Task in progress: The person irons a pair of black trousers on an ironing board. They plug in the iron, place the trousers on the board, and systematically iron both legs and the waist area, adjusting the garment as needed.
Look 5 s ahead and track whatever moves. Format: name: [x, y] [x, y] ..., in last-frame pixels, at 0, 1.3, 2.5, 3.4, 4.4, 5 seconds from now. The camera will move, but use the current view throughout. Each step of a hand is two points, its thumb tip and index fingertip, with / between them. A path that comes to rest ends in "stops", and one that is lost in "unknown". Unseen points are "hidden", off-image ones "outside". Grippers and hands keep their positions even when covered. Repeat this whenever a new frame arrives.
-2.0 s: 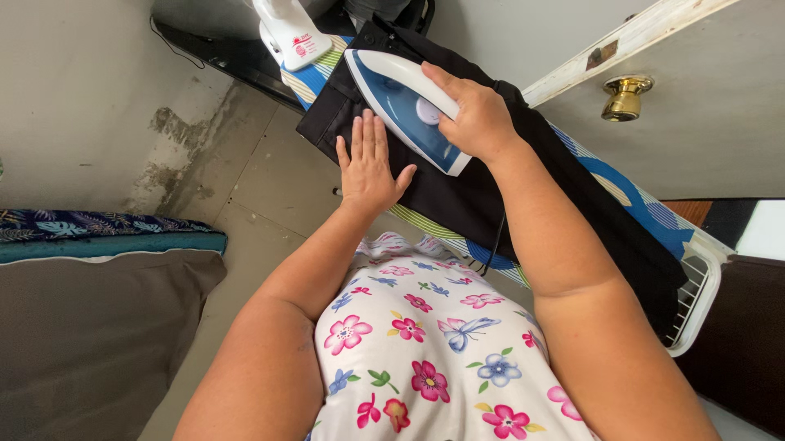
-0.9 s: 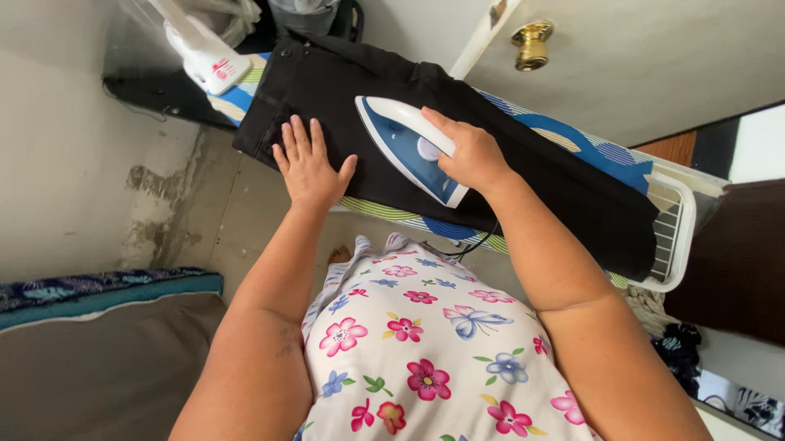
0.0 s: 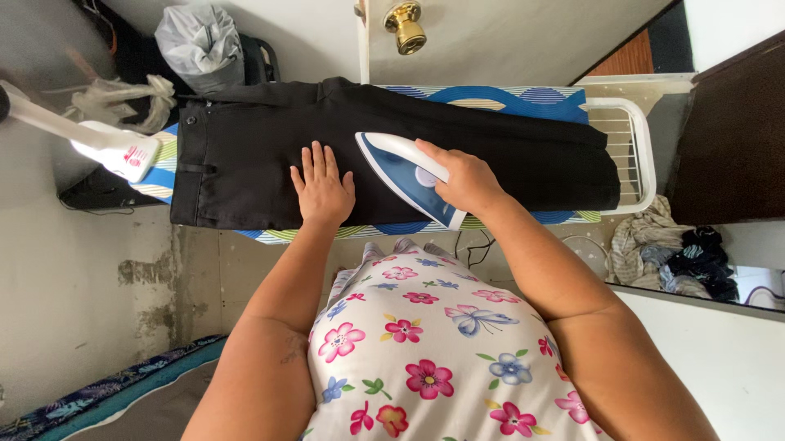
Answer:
blue and white steam iron: [412, 176] [494, 153] [445, 144] [385, 140] [266, 146] [229, 155]
left hand: [349, 175]/[325, 147] [355, 178]/[330, 153] [353, 174]/[328, 147] [320, 162]/[275, 132] [232, 167]/[191, 146] [162, 165]/[145, 164]
right hand: [441, 182]/[419, 140] [516, 158]/[510, 110] [470, 142]/[449, 104] [414, 139]/[385, 101] [298, 140]/[256, 108] [269, 151]/[215, 123]

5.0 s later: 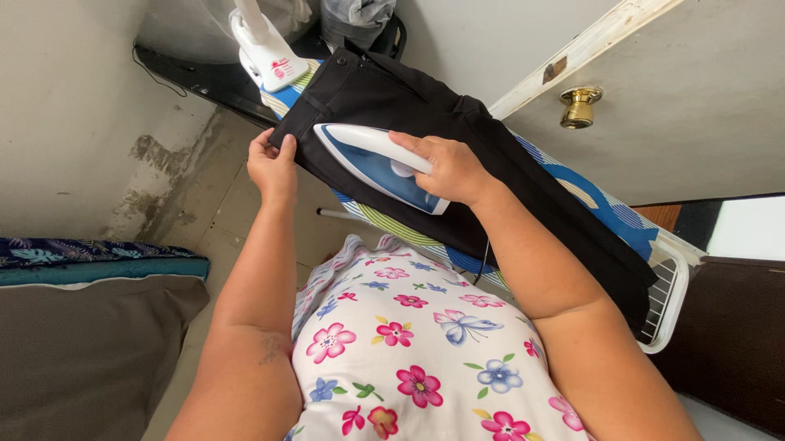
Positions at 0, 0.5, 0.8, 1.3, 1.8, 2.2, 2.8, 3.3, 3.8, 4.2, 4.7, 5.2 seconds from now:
blue and white steam iron: [385, 164] [367, 169] [399, 178] [450, 218] [485, 245] [527, 265] [570, 288] [598, 299] [627, 310] [647, 323] [669, 334] [687, 339]
left hand: [291, 137]/[275, 129] [276, 134]/[272, 129] [279, 132]/[274, 128] [275, 150]/[268, 145] [370, 162]/[357, 138] [418, 185]/[418, 164] [434, 213]/[419, 179] [435, 219]/[415, 184] [434, 223]/[415, 188] [434, 235]/[414, 201] [421, 256]/[398, 224] [513, 267]/[503, 230]
right hand: [419, 174]/[391, 133] [404, 176]/[373, 138] [431, 185]/[401, 145] [471, 219]/[447, 182] [495, 242]/[474, 206] [527, 263]/[510, 223] [561, 287]/[549, 248] [585, 300]/[572, 263] [606, 306]/[593, 272] [626, 317]/[612, 283] [645, 323]/[632, 292] [660, 330]/[648, 297]

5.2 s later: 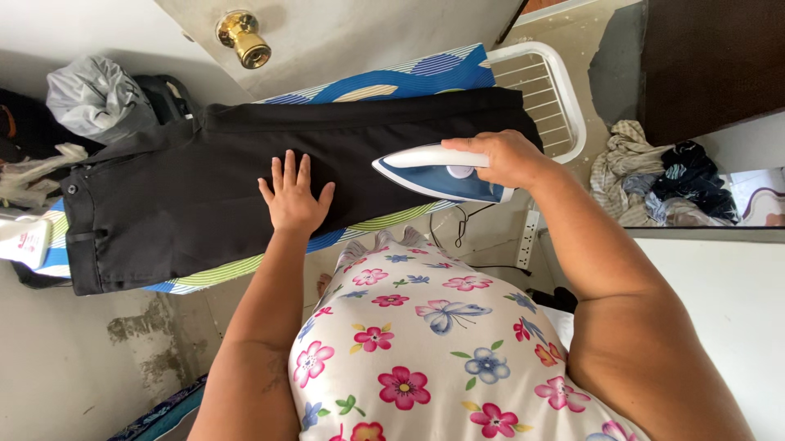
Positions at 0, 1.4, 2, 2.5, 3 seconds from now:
blue and white steam iron: [446, 172] [591, 130] [569, 127] [574, 119] [574, 119]
black trousers: [298, 175] [298, 175] [298, 175] [298, 175] [249, 141]
left hand: [328, 186]/[300, 156] [334, 178]/[310, 145] [330, 164]/[308, 134] [232, 212]/[209, 180] [250, 234]/[253, 227]
right hand: [482, 170]/[443, 144] [597, 137]/[620, 92] [518, 125]/[541, 85] [349, 211]/[329, 183] [260, 235]/[238, 202]

